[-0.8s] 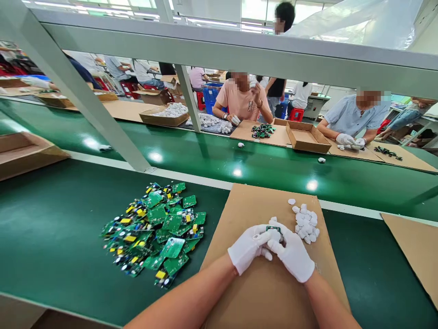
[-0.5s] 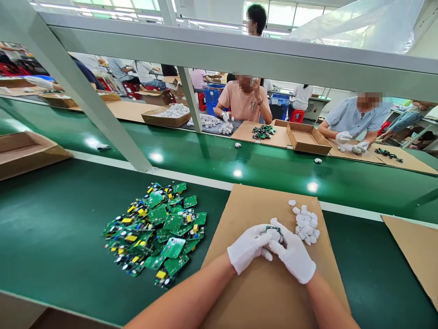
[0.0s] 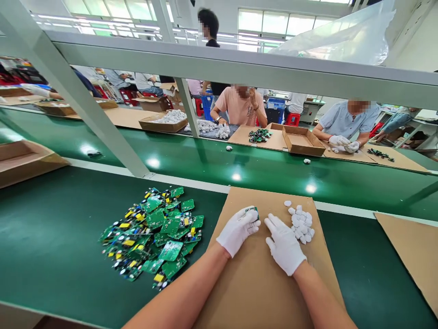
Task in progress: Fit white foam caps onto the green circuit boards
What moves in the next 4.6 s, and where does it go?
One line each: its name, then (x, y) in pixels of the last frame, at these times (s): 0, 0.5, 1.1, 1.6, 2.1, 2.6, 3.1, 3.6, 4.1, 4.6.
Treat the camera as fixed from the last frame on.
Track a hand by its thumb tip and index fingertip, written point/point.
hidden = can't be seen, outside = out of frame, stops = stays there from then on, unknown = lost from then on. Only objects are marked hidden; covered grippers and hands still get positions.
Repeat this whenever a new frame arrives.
green circuit board with white cap: (252, 214) (257, 200) (247, 180) (231, 179) stops
green circuit board with yellow component: hidden hidden hidden hidden hidden (206, 189) (246, 214) (247, 217) (252, 221) (261, 224)
left hand: (255, 213)/(255, 209) (262, 198)/(257, 191) (251, 183)/(246, 176) (208, 208)/(212, 196) (201, 208)/(197, 201) (219, 193)/(218, 180) (239, 207)/(249, 206) (241, 206)/(250, 206) (249, 211)/(255, 211) (259, 220)/(263, 223)
right hand: (273, 236)/(267, 218) (284, 226)/(283, 217) (298, 226)/(292, 211) (296, 219)/(295, 216) (275, 234)/(271, 225) (257, 255)/(260, 228) (255, 258)/(257, 228) (270, 239)/(271, 216) (272, 231)/(271, 223) (270, 237)/(270, 230)

